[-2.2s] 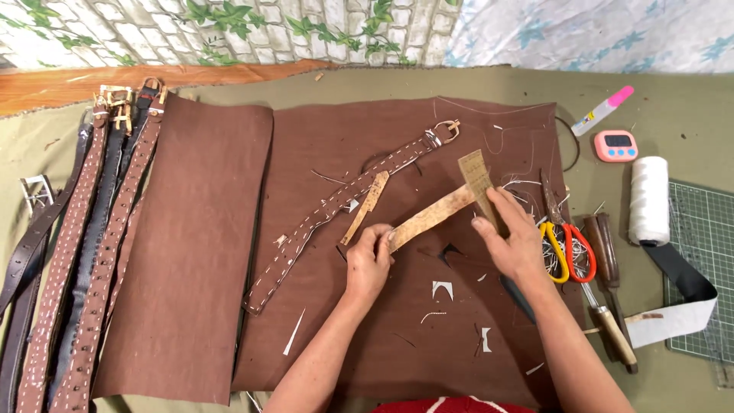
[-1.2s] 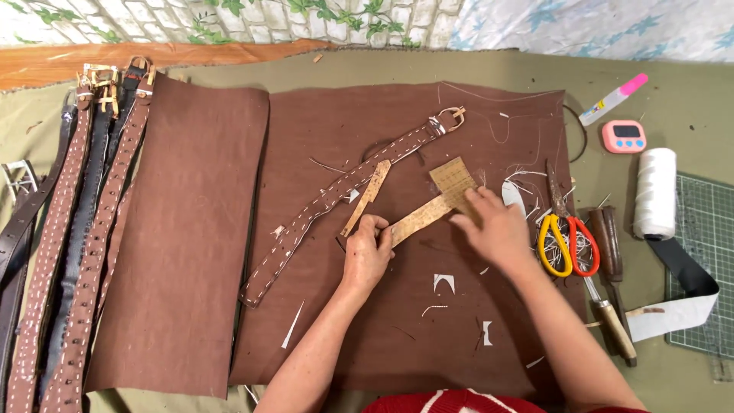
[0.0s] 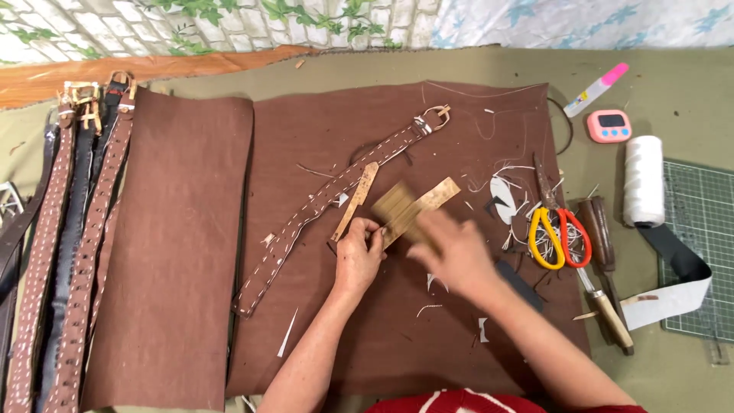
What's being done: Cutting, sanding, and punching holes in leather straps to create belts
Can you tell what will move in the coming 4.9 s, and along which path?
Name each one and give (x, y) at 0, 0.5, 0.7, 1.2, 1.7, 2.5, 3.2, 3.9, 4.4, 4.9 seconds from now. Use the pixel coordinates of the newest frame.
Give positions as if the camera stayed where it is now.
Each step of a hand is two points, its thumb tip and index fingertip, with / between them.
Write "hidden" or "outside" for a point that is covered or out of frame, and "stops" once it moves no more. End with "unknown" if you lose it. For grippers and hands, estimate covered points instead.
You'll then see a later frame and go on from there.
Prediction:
sandpaper piece: (408, 219) (473, 185) (438, 218) (441, 268) (454, 189) (457, 198) (457, 196) (452, 203) (454, 203) (441, 212)
wide tan leather strip: (422, 206) (409, 205) (410, 208) (420, 236) (430, 226) (421, 226) (428, 230) (418, 239) (419, 235) (426, 201)
left hand: (380, 233)/(377, 232) (375, 231)/(372, 219) (396, 237)/(387, 226) (384, 230)/(390, 215) (392, 233)/(388, 230) (382, 234)/(376, 218) (395, 233)/(382, 215) (361, 277)/(364, 279) (392, 262)/(382, 239) (383, 241)/(385, 242)
right hand: (408, 251)/(414, 218) (460, 208)/(462, 190) (436, 226)/(426, 219) (452, 292)/(435, 263) (458, 227)/(460, 195) (458, 225)/(463, 198) (457, 225)/(464, 192) (449, 231)/(460, 199) (451, 233)/(463, 198) (440, 246)/(445, 210)

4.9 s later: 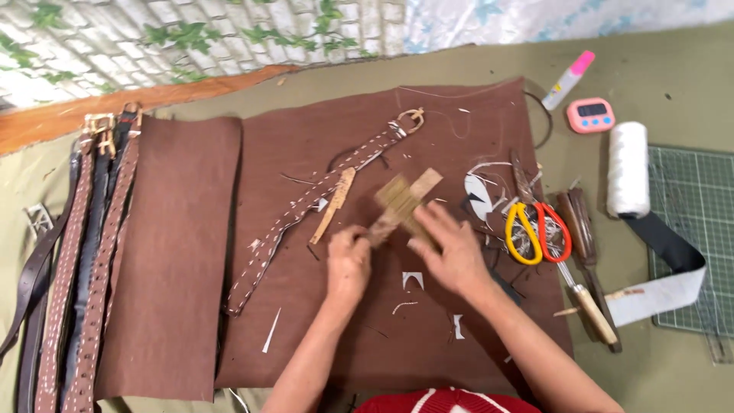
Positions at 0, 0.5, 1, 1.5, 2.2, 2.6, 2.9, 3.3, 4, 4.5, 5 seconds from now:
sandpaper piece: (408, 211) (411, 191) (397, 203) (401, 197) (384, 218) (381, 232) (428, 183) (418, 188) (391, 206) (382, 219) (382, 222)
right hand: (410, 244)/(412, 209) (418, 217)/(419, 195) (403, 230)/(403, 204) (407, 223)/(407, 201) (388, 245)/(388, 220) (391, 257)/(388, 228) (427, 204)/(435, 180) (419, 210)/(425, 185) (398, 234)/(398, 209) (387, 247)/(387, 222) (390, 248)/(387, 221)

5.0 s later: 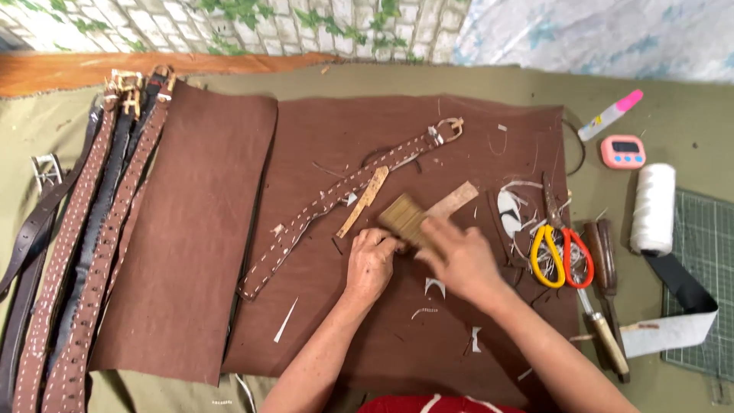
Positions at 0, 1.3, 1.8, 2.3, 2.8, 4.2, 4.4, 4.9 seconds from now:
sandpaper piece: (412, 226) (460, 192) (456, 196) (491, 189) (474, 220) (411, 242) (433, 219) (453, 212)
wide tan leather strip: (443, 208) (432, 220) (431, 220) (440, 214) (429, 213) (451, 225) (427, 236) (431, 237)
left hand: (390, 244)/(399, 250) (395, 243)/(404, 248) (394, 242)/(403, 249) (396, 244)/(404, 244) (440, 271)/(446, 269) (402, 244)/(411, 249) (402, 244)/(407, 235) (404, 245)/(409, 235)
right hand: (417, 254)/(418, 225) (458, 216)/(466, 191) (456, 217)/(463, 193) (476, 214)/(492, 186) (442, 250)/(454, 230) (414, 277)/(415, 239) (428, 248)/(433, 222) (453, 238)/(459, 214)

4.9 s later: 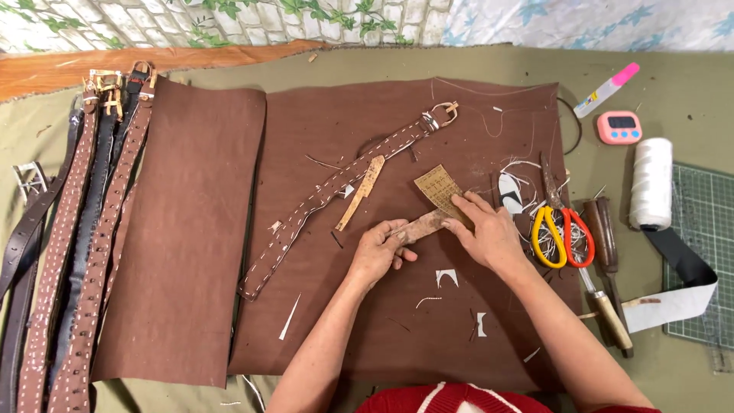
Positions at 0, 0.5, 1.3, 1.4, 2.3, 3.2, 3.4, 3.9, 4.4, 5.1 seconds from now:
sandpaper piece: (447, 198) (447, 202) (464, 211) stops
wide tan leather strip: (427, 225) (474, 188) stops
narrow pointed tan strip: (361, 193) (361, 193) (361, 193) (361, 193) (361, 193) (366, 185) (367, 184) (373, 189) (380, 193) (433, 232)
short stitched brown and black belt with buckle: (329, 190) (329, 190) (329, 190) (329, 190) (329, 190) (329, 190) (329, 190) (329, 190) (329, 190) (329, 161)
left hand: (401, 235)/(405, 224) (396, 234)/(405, 225) (422, 258)/(418, 261) (415, 247)/(412, 259) (404, 241)/(404, 241) (350, 192)/(346, 184) (347, 192)/(345, 185) (367, 197)/(356, 185) (360, 202)/(361, 196) (326, 189)/(321, 170)
right hand: (449, 225)/(454, 200) (446, 227)/(451, 200) (456, 242)/(471, 207) (456, 242)/(472, 207) (453, 241)/(466, 206) (455, 243)/(470, 210) stops

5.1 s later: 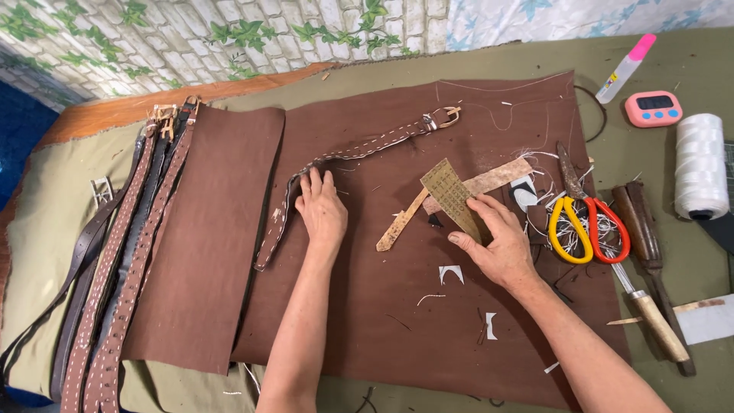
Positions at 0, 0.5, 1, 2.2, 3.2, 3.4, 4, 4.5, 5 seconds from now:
sandpaper piece: (455, 203) (473, 194) (473, 189) (552, 168) (516, 222) (517, 225) (496, 233) (521, 224) (535, 226)
wide tan leather strip: (481, 185) (481, 185) (481, 185) (517, 221) (442, 197) stops
narrow pointed tan strip: (405, 217) (405, 217) (405, 217) (484, 299) (444, 294) stops
short stitched brown and black belt with buckle: (325, 159) (339, 144) (339, 144) (339, 144) (339, 144) (339, 144) (339, 144) (355, 157) (417, 200)
left hand: (331, 192)/(327, 175) (407, 209)/(409, 190) (440, 178)/(439, 159) (521, 264)/(523, 254) (484, 310)/(440, 242) (532, 337)/(531, 336) (345, 310)/(347, 314) (308, 213)/(298, 207) (422, 247)/(423, 254)
right hand: (452, 236)/(470, 202) (462, 225)/(482, 195) (464, 224)/(484, 192) (540, 194)/(545, 179) (520, 249)/(510, 231) (520, 267)/(510, 240) (502, 272)/(491, 251) (513, 257)/(535, 222) (404, 217)/(392, 230)

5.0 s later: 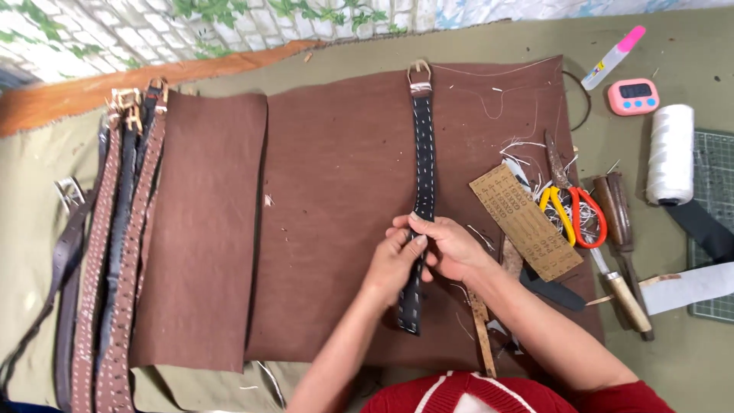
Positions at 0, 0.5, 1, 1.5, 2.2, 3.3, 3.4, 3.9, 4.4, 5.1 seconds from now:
short stitched brown and black belt with buckle: (424, 201) (425, 221) (425, 226) (410, 258) (427, 231) (426, 237) (425, 236) (421, 205) (412, 232) (410, 219)
left hand: (424, 237)/(424, 243) (414, 276)/(411, 288) (410, 291)/(409, 301) (407, 284)/(406, 294) (399, 307)/(394, 320) (410, 300)/(402, 315) (410, 298)/(404, 313) (395, 279)/(399, 288) (389, 285)/(394, 289) (396, 308)/(386, 324)
right hand: (408, 212)/(395, 224) (426, 156)/(421, 173) (462, 135)/(444, 148) (402, 254)/(385, 267) (450, 127)/(440, 142) (431, 164)/(422, 198) (435, 151)/(429, 182) (441, 161)/(428, 174) (418, 266)/(408, 310) (406, 192)/(400, 208)

